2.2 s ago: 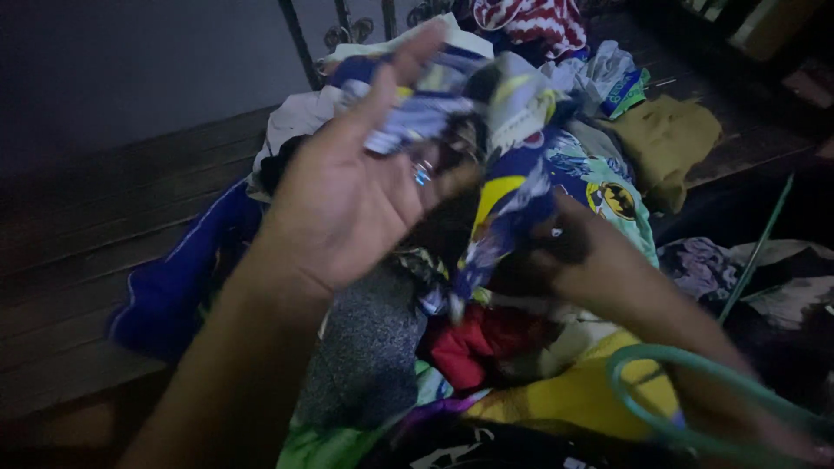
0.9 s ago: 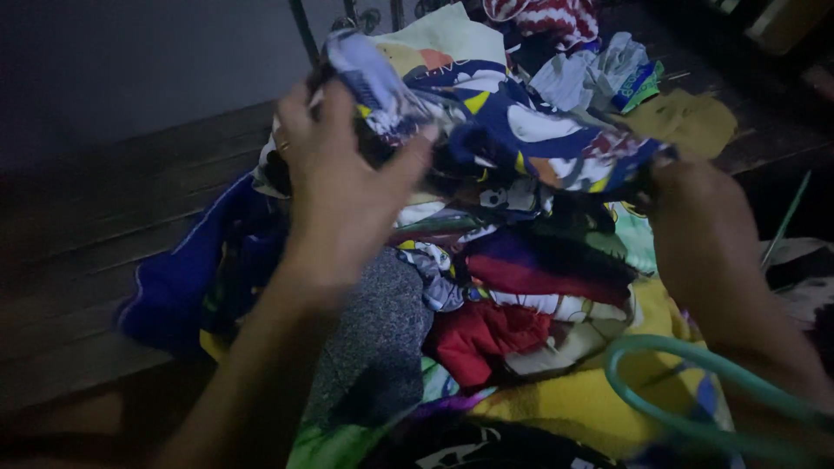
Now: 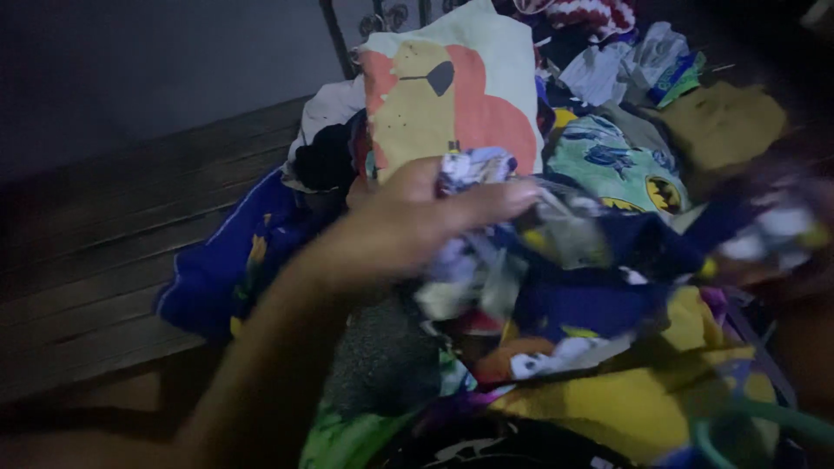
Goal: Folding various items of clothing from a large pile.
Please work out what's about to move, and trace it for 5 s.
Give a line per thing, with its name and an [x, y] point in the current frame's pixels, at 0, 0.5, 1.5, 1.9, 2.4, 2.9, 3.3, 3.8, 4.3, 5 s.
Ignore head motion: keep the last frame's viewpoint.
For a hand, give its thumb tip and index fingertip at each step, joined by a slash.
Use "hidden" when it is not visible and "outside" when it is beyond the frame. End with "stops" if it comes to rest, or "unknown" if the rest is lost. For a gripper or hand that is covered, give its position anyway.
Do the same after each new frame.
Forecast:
navy bear-print shirt: [586, 267] [502, 181] [506, 184] [531, 158] [508, 159] [506, 157] [498, 141] [505, 113] [503, 203] [497, 210]
left hand: [516, 200]/[504, 220] [401, 97]/[391, 94] [424, 124]/[423, 92] [356, 91]/[355, 83] [410, 85]/[399, 44] [444, 197]/[419, 162] [392, 140]/[399, 143] [292, 76]/[316, 94] [382, 142]/[374, 187] [429, 116]/[422, 117]
right hand: [816, 184]/[775, 186] [680, 107]/[651, 106] [570, 116]/[581, 87] [742, 61]/[730, 84] [682, 67]/[691, 43] [554, 295]/[561, 216] [624, 202]/[614, 211] [756, 171]/[746, 157] [655, 172]/[641, 192] [563, 131]/[568, 114]

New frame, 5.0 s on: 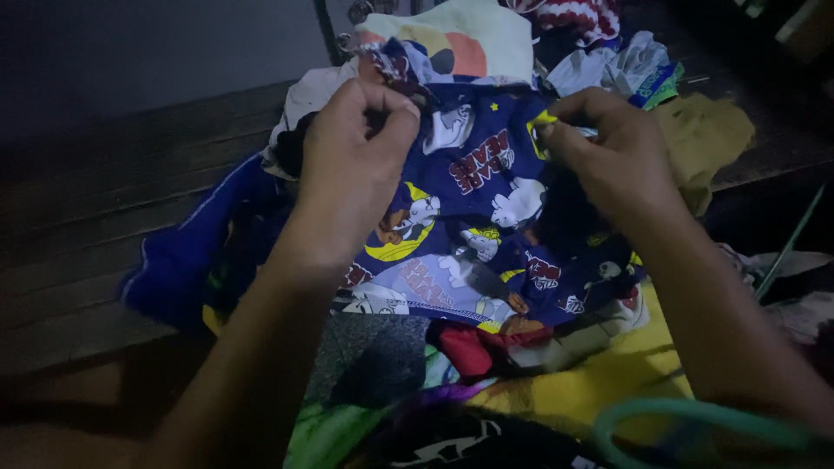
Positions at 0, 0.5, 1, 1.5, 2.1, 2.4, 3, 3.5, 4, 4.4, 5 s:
navy bear-print shirt: [480, 208] [494, 203] [469, 209] [490, 215] [502, 217] [483, 225] [485, 211] [480, 222] [490, 190] [485, 180] [498, 177]
left hand: [413, 111]/[406, 112] [438, 100]/[443, 100] [345, 49]/[367, 67] [365, 93]/[358, 69] [426, 112]/[426, 42] [471, 125]/[481, 61] [457, 101]/[479, 46] [403, 114]/[377, 81] [347, 19]/[344, 23] [320, 2]/[317, 22] [307, 66]/[309, 57]
right hand: [546, 132]/[551, 115] [579, 110]/[570, 115] [562, 151]/[564, 164] [620, 162]/[629, 154] [594, 146]/[587, 129] [507, 121]/[510, 110] [538, 102]/[521, 111] [573, 198]/[553, 165] [660, 171]/[660, 170] [675, 162]/[672, 141] [701, 135]/[701, 111]

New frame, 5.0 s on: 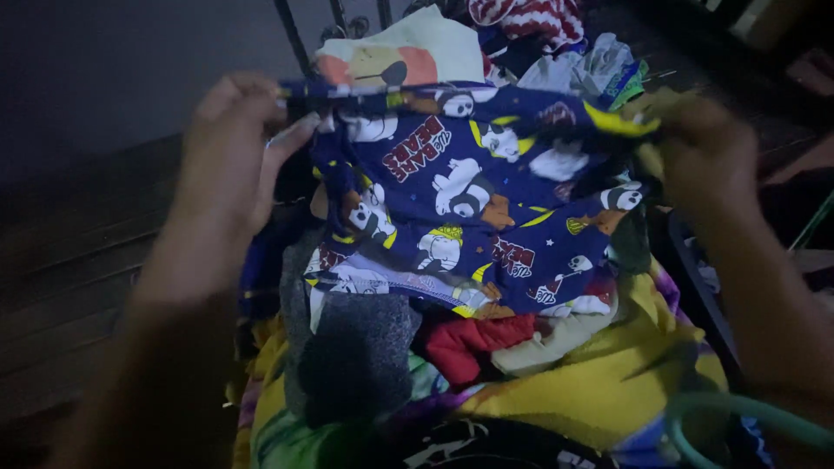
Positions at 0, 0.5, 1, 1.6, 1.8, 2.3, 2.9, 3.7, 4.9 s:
navy bear-print shirt: [469, 189] [470, 209] [468, 212] [478, 181] [479, 183] [481, 185] [483, 158] [472, 148] [474, 156]
left hand: [278, 97]/[280, 89] [360, 78]/[365, 69] [391, 138]/[381, 96] [386, 74]/[380, 60] [408, 84]/[403, 48] [416, 94]/[418, 84] [518, 291]/[511, 238] [534, 207]/[540, 189] [543, 207]/[533, 196]
right hand: [663, 137]/[661, 114] [621, 156]/[603, 145] [586, 191]/[573, 156] [645, 116]/[652, 96] [602, 143]/[613, 110] [590, 154]/[593, 142] [567, 290]/[575, 226] [564, 273]/[568, 213] [676, 251]/[661, 232]

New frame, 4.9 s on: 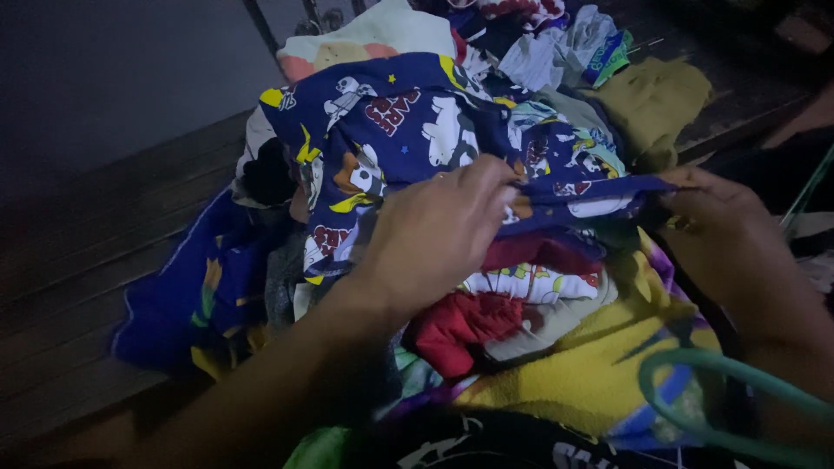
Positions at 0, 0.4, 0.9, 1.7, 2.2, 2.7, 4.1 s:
left hand: [510, 195]/[501, 184] [457, 232]/[471, 193] [366, 184]/[371, 183] [330, 129]/[311, 126] [397, 109]/[391, 60] [355, 106]/[354, 72] [503, 148]/[481, 92]
right hand: [657, 227]/[641, 209] [674, 216]/[650, 185] [646, 209]/[620, 191] [603, 189]/[629, 199] [586, 146]/[593, 112] [582, 168]/[570, 143] [568, 163]/[609, 162]

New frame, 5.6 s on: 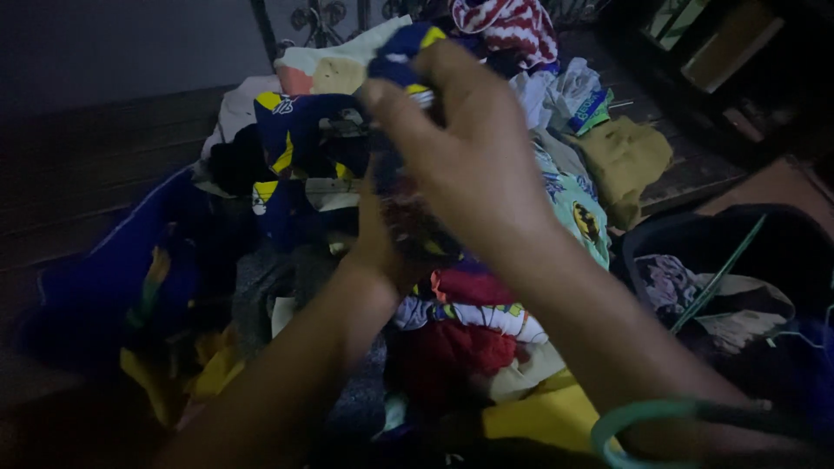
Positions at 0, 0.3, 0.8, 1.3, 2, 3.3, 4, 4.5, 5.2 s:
navy bear-print shirt: [365, 150] [351, 145] [366, 150] [456, 146] [597, 153] [484, 185] [393, 126] [391, 140] [416, 138]
left hand: [473, 183]/[459, 122] [454, 214]/[449, 177] [458, 220]/[450, 182] [447, 232]/[441, 206] [484, 157]/[495, 160] [471, 138]/[462, 140] [339, 98]/[267, 31] [437, 128]/[428, 70] [443, 151]/[446, 83]
right hand: [376, 88]/[387, 80] [334, 162]/[308, 119] [480, 122]/[449, 140] [586, 119]/[567, 116] [713, 96]/[720, 92] [549, 102]/[530, 118] [454, 85]/[496, 24] [447, 132]/[450, 86] [484, 211]/[485, 198]

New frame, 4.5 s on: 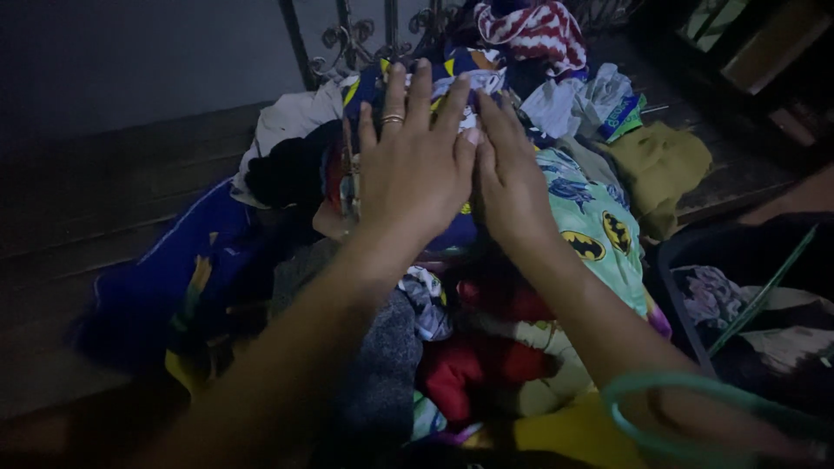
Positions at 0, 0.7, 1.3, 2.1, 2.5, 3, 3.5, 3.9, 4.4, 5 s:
navy bear-print shirt: [424, 143] [448, 142] [436, 137] stops
mint green Batman-print garment: [589, 221] [589, 221] [589, 221] [574, 179] [638, 189] [586, 220] [606, 223] [641, 223] [667, 158] [579, 111]
left hand: [469, 132]/[462, 75] [473, 155]/[479, 88] [525, 191]/[531, 132] [518, 197]/[532, 134] [555, 188]/[558, 167] [554, 225]/[546, 225] [586, 198]/[598, 179] [610, 204]/[631, 191] [617, 158]/[569, 152] [503, 118]/[500, 102]
right hand: [478, 136]/[482, 90] [513, 215]/[514, 202] [514, 270]/[504, 234] [599, 213]/[585, 190] [653, 152]/[635, 165] [620, 202]/[589, 214] [631, 224]/[613, 242] [654, 201]/[612, 197] [684, 177]/[703, 120] [656, 157]/[645, 145]

